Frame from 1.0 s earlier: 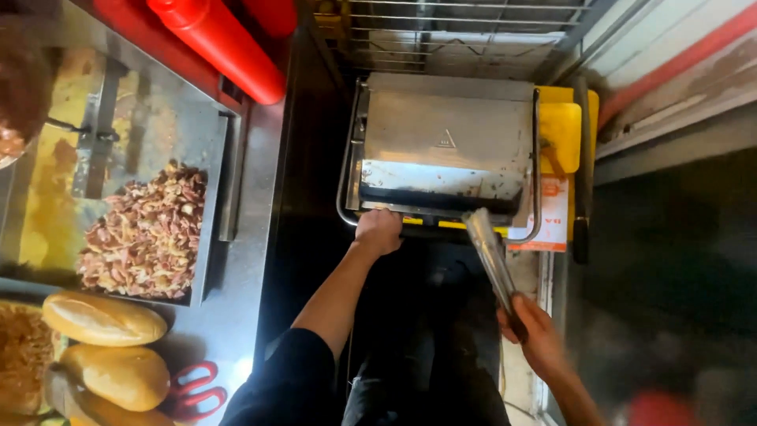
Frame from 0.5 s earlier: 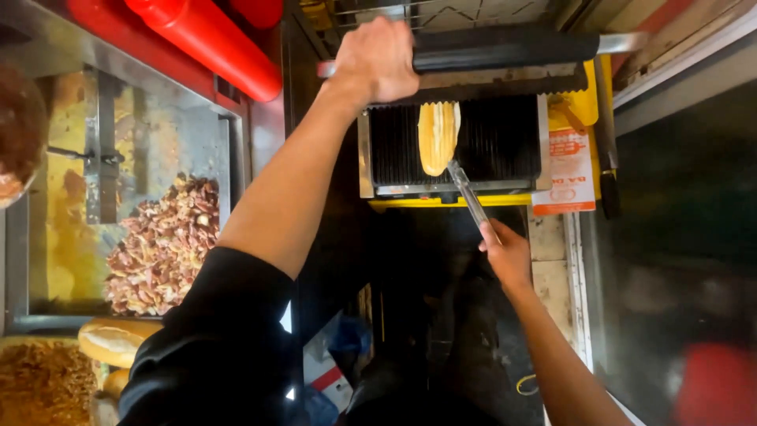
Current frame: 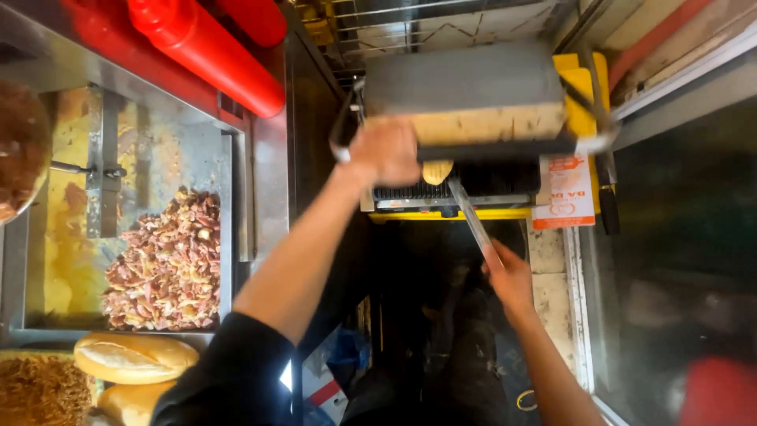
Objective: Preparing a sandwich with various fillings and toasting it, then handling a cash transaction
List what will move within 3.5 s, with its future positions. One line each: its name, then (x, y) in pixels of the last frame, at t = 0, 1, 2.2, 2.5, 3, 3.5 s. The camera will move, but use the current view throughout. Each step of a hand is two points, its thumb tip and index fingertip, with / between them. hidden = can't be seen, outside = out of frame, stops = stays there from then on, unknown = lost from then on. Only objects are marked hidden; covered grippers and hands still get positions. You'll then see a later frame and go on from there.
metal sandwich press lid with handle: (461, 109) (433, 135) (446, 128) stops
metal tongs: (475, 225) (185, 340) hidden hidden hidden hidden
wooden-handled basting brush: hidden hidden (570, 107) (591, 82) (589, 100) (594, 101)
left hand: (399, 170)/(401, 170) (443, 229)/(431, 209) (426, 228)/(422, 230) (426, 228)/(424, 230) stops
right hand: (487, 246)/(484, 241) (241, 338)/(233, 311) (569, 119)/(569, 106) (588, 77)/(598, 80) (596, 86)/(610, 104) (602, 83)/(614, 101)

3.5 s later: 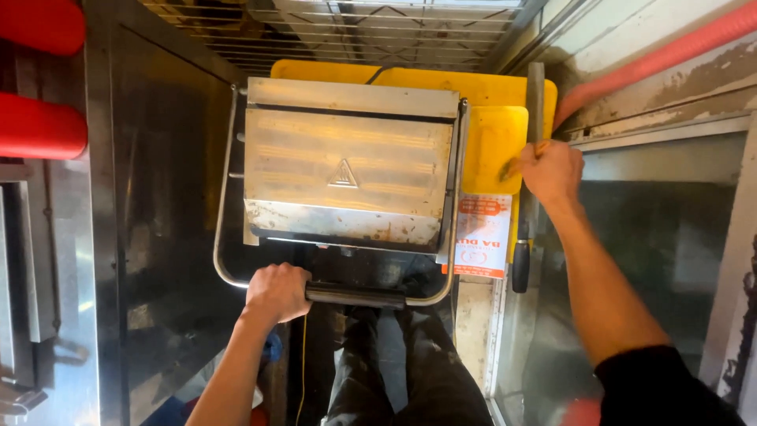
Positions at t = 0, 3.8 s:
metal sandwich press lid with handle: (347, 172) (258, 116)
wooden-handled basting brush: (523, 161) (304, 212)
left hand: (297, 300)/(305, 292) (179, 93)/(161, 91)
right hand: (532, 146)/(539, 171) (306, 234)/(307, 223)

